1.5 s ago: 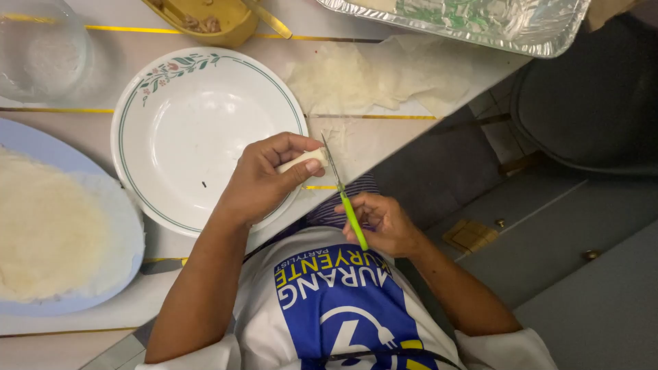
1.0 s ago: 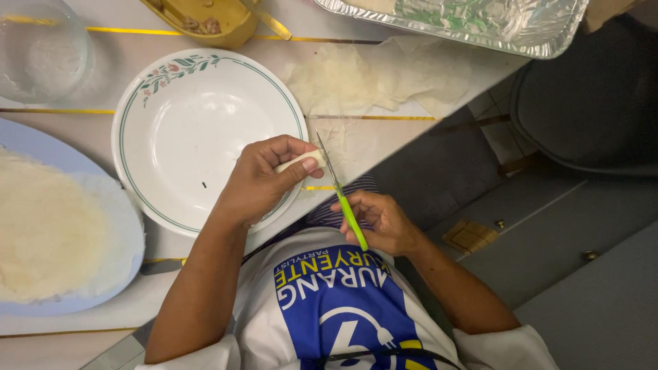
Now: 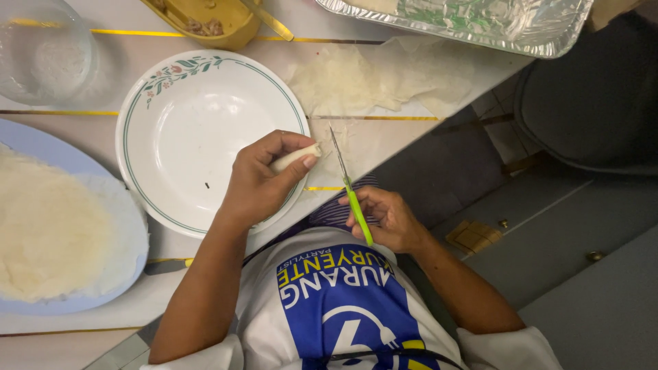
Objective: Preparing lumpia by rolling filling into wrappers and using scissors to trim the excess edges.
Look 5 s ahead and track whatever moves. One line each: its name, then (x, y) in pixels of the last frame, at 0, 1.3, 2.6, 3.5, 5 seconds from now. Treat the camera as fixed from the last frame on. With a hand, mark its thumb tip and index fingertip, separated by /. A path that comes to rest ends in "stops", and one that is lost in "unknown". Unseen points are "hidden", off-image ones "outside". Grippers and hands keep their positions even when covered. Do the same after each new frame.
right hand: (351, 232)/(342, 202) (349, 215)/(346, 192) (352, 237)/(338, 211) (346, 237)/(333, 211) (339, 232)/(340, 200)

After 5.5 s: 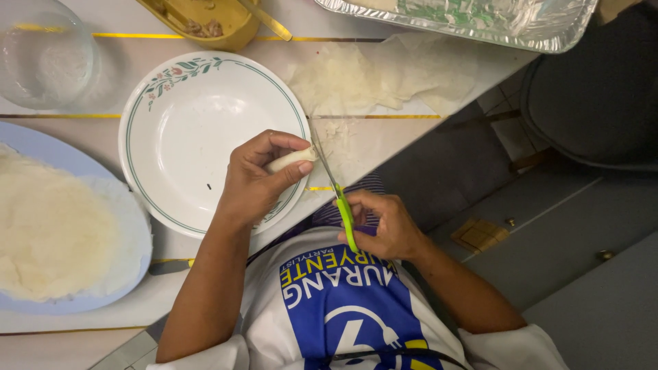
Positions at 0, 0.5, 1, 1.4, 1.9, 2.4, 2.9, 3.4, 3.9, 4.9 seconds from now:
green-handled scissors: (339, 192) (335, 192) (334, 190) (338, 186) (355, 133) (358, 92) stops
rolled lumpia: (292, 159) (291, 162) (291, 160) (292, 159) (287, 159) (284, 165) (279, 171) (265, 186) (255, 196) (231, 203)
left hand: (312, 165)/(305, 145) (312, 168)/(305, 148) (313, 167)/(306, 147) (312, 163)/(307, 148) (300, 163)/(299, 150) (294, 168)/(295, 155) (297, 172)/(293, 156) (282, 180)/(281, 165) (270, 192)/(272, 176) (243, 202)/(245, 184)
right hand: (337, 235)/(337, 209) (335, 235)/(335, 209) (336, 231)/(335, 207) (337, 227)/(336, 206) (371, 178)/(378, 148) (384, 126)/(387, 107) (311, 172)/(311, 158) (285, 178)/(282, 171) (270, 194)/(271, 183) (247, 195)/(253, 185)

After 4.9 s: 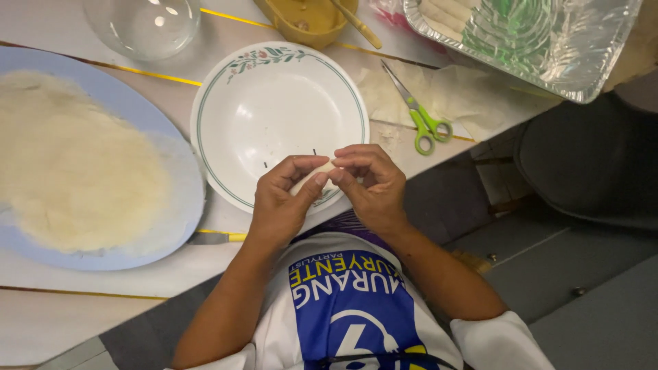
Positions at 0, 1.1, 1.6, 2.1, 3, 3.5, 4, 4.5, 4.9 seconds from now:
rolled lumpia: (314, 176) (209, 181) (203, 180) (224, 176) (258, 184) (265, 185) (268, 188) (271, 187) (277, 188)
left hand: (327, 176)/(327, 162) (208, 183)/(220, 168) (198, 183)/(214, 167) (229, 180)/(233, 162) (268, 181)/(265, 162) (277, 185)/(271, 164) (283, 190)/(275, 169) (284, 187)/(280, 171) (287, 187)/(283, 170)
right hand: (332, 170)/(337, 162) (180, 82)/(168, 44) (153, 55)/(153, 52) (226, 174)/(229, 154) (291, 156)/(274, 163) (283, 187)/(288, 154) (289, 179)/(288, 166) (290, 178)/(289, 170) (297, 188)/(300, 167)

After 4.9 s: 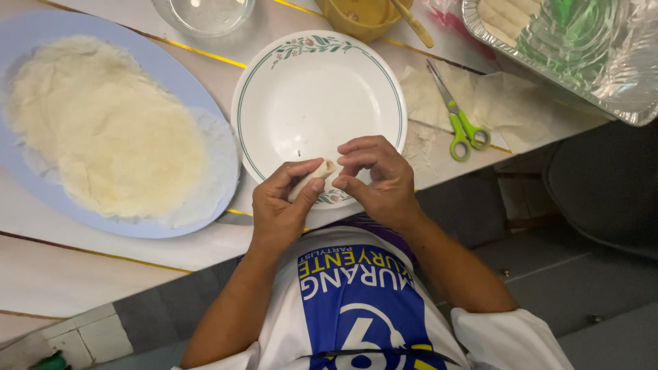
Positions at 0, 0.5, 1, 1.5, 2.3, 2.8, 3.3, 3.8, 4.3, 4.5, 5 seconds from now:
rolled lumpia: (311, 179) (315, 179) (325, 176) (327, 175) (329, 178) (328, 180) (328, 181) (330, 182) (331, 186) stops
left hand: (321, 180)/(319, 161) (328, 181)/(325, 163) (322, 175)/(329, 160) (329, 179)/(332, 163) (333, 182)/(334, 163) (338, 183)/(335, 162) (340, 187)/(339, 167) (341, 186)/(338, 164) (347, 188)/(342, 170) (348, 189)/(343, 170) (352, 186)/(347, 167)
right hand: (333, 182)/(338, 161) (333, 173)/(335, 165) (342, 169)/(337, 164) (335, 174)/(341, 169) (338, 182)/(343, 169) (341, 192)/(348, 171) (342, 183)/(347, 172) (345, 195)/(354, 169) (348, 183)/(350, 174) (349, 188)/(355, 173) (354, 182)/(357, 174)

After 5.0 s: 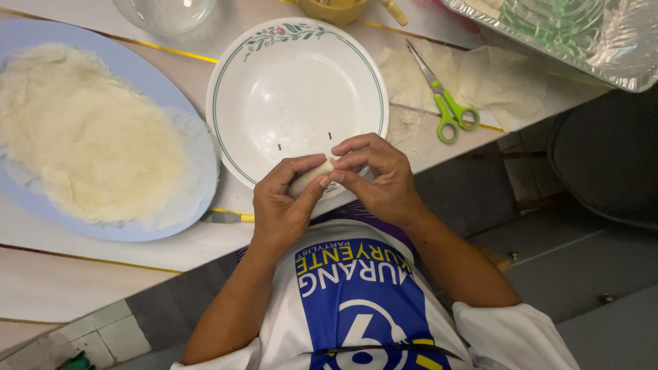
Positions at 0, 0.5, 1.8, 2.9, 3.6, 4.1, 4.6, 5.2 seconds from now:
green-handled scissors: (440, 91) (440, 91) (448, 119) (429, 165) (421, 162) (421, 162) (421, 163) (442, 131)
rolled lumpia: (311, 177) (312, 173) (356, 155) (378, 140) (379, 143) (379, 143) (380, 144) (385, 143)
left hand: (328, 178)/(322, 158) (326, 174)/(320, 159) (359, 157)/(357, 141) (394, 145)/(386, 124) (400, 146)/(395, 130) (401, 147)/(395, 133) (402, 146)/(396, 130) (394, 148)/(389, 130)
right hand: (330, 174)/(332, 165) (364, 181)/(371, 147) (461, 157)/(474, 139) (432, 212)/(437, 167) (428, 206)/(431, 164) (427, 206)/(429, 166) (427, 205)/(429, 170) (448, 173)/(461, 147)

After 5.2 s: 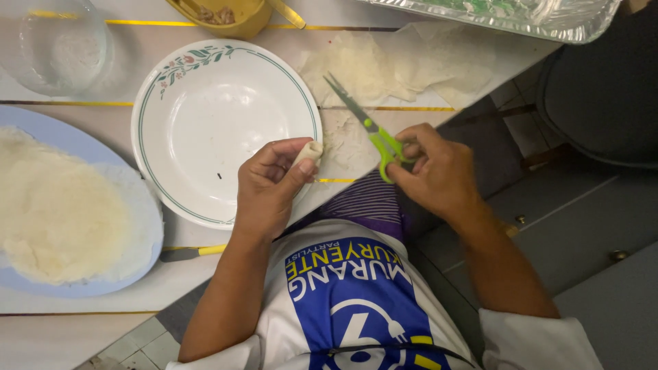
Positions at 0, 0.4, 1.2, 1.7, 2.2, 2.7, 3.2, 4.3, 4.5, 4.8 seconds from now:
green-handled scissors: (371, 127) (366, 115) (360, 110) stops
rolled lumpia: (305, 157) (303, 164) (298, 172) (300, 176) (285, 171) (273, 169) (273, 176) (299, 192) stops
left hand: (313, 162)/(309, 142) (317, 177)/(307, 148) (305, 178)/(306, 157) (308, 181)/(313, 164) (296, 176)/(300, 159) (282, 173)/(287, 156) (280, 179)/(288, 162) (308, 195)/(320, 181) stops
right hand: (393, 169)/(398, 140) (391, 151)/(397, 132) (319, 180)/(318, 162) (312, 172)/(307, 167) (341, 177)/(345, 134) (326, 167)/(335, 119) (343, 171)/(357, 107) (310, 194)/(309, 186) (310, 191)/(310, 186) (313, 194)/(318, 181)

